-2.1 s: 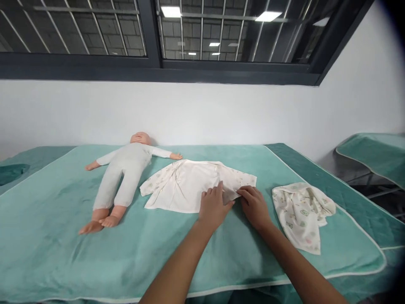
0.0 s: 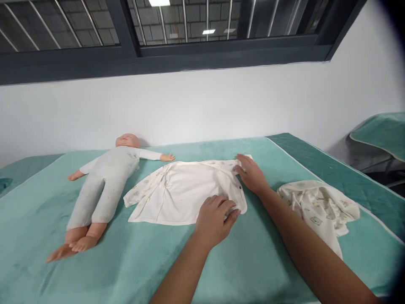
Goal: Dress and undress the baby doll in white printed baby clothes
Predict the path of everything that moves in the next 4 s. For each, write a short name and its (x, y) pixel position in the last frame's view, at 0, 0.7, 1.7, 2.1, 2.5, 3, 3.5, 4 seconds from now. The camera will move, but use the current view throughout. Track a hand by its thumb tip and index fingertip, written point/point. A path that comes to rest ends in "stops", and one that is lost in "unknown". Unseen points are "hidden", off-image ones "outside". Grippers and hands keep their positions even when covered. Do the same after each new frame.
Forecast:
white printed baby shirt: (190, 191) (190, 192) (185, 196) (184, 202) (184, 202) (186, 200) (194, 198) (195, 198)
left hand: (236, 211)/(236, 209) (228, 207)/(233, 201) (172, 227)/(177, 222) (156, 229)/(161, 228) (136, 221)/(137, 215) (141, 221)/(144, 215) (142, 233)/(155, 216) (148, 228)/(152, 221)
right hand: (238, 165)/(235, 158) (234, 169)/(231, 162) (225, 222)/(215, 219) (232, 223)/(225, 223) (174, 192)/(178, 185) (165, 175)/(169, 177) (173, 175)/(176, 172) (175, 176)/(175, 173)

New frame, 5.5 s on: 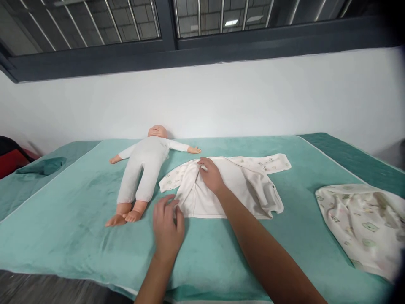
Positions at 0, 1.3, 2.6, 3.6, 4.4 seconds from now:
baby doll: (147, 160) (147, 160) (199, 172) (226, 188) (239, 192)
white printed baby shirt: (227, 187) (204, 203) (204, 203) (204, 203) (212, 195)
left hand: (178, 209)/(181, 202) (154, 210)/(158, 204) (182, 173)/(182, 165) (196, 186)/(190, 177) (162, 173)/(163, 172)
right hand: (202, 168)/(197, 163) (232, 239)/(229, 208) (190, 132)/(196, 128) (183, 169)/(186, 162) (196, 167)/(201, 163)

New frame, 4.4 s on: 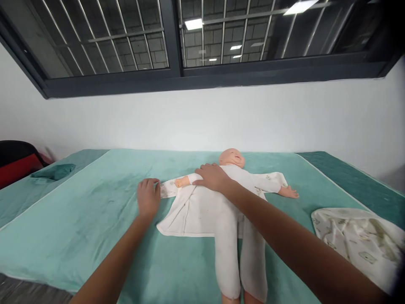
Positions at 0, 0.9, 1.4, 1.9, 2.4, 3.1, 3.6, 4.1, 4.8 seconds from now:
baby doll: (234, 209) (232, 210) (234, 205) (231, 203) (220, 206) (220, 209) (228, 207) (225, 203) (219, 203)
white printed baby shirt: (202, 211) (201, 207) (202, 206) (201, 207) (255, 207) (201, 186) (214, 204) (208, 206) (240, 206)
left hand: (161, 184)/(162, 184) (184, 184)/(184, 185) (188, 186)/(188, 187) (191, 178)/(192, 182) (216, 168)/(217, 171) (200, 197)/(199, 200) (221, 177)/(221, 173) (255, 176)/(255, 172) (235, 177)/(240, 177)
right hand: (193, 181)/(199, 177) (192, 181)/(198, 180) (252, 176)/(252, 179) (243, 179)/(248, 170) (232, 184)/(234, 171) stops

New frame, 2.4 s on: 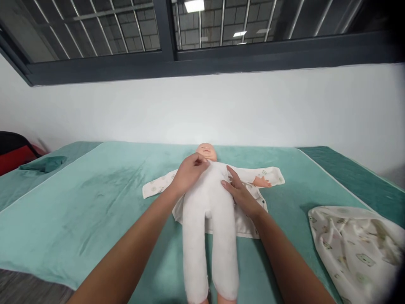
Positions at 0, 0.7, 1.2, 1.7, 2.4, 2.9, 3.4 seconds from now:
white printed baby shirt: (244, 207) (190, 182) (203, 201) (197, 203) (231, 203) (227, 196) (205, 185)
left hand: (207, 163)/(208, 166) (188, 194)/(188, 197) (212, 173)/(213, 168) (249, 172)/(249, 167) (228, 172)/(233, 173) (231, 165)/(234, 154) (211, 154)/(215, 155)

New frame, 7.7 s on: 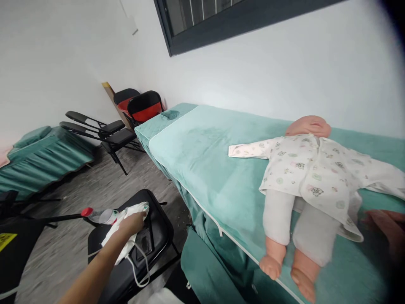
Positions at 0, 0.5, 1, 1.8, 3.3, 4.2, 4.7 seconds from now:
white printed baby pants: hidden outside outside hidden hidden outside (356, 227)

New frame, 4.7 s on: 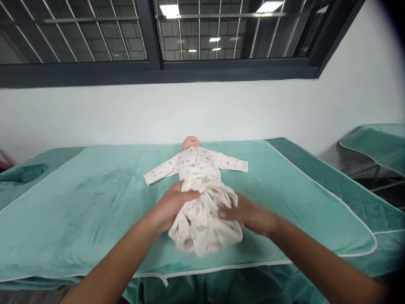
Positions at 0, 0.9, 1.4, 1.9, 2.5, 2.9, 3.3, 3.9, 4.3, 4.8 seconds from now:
white printed baby pants: (204, 220) (209, 231) (203, 206) (197, 205) (192, 207) (194, 209) (194, 207) (196, 207) (199, 215) (204, 247)
left hand: (203, 193)/(206, 182) (216, 219)/(220, 202) (199, 178)/(204, 175) (200, 172)/(197, 174) (194, 173)/(197, 173) (197, 188)/(200, 182) (192, 178)/(197, 178) (195, 179)/(201, 178) (195, 185)/(199, 183) (189, 251)/(190, 238)
right hand: (222, 212)/(208, 197) (228, 203)/(227, 205) (221, 181)/(221, 181) (194, 186)/(194, 181) (198, 190)/(199, 191) (198, 181)/(193, 177) (195, 193)/(191, 191) (201, 187)/(196, 185) (196, 198)/(192, 193) (199, 225)/(201, 217)

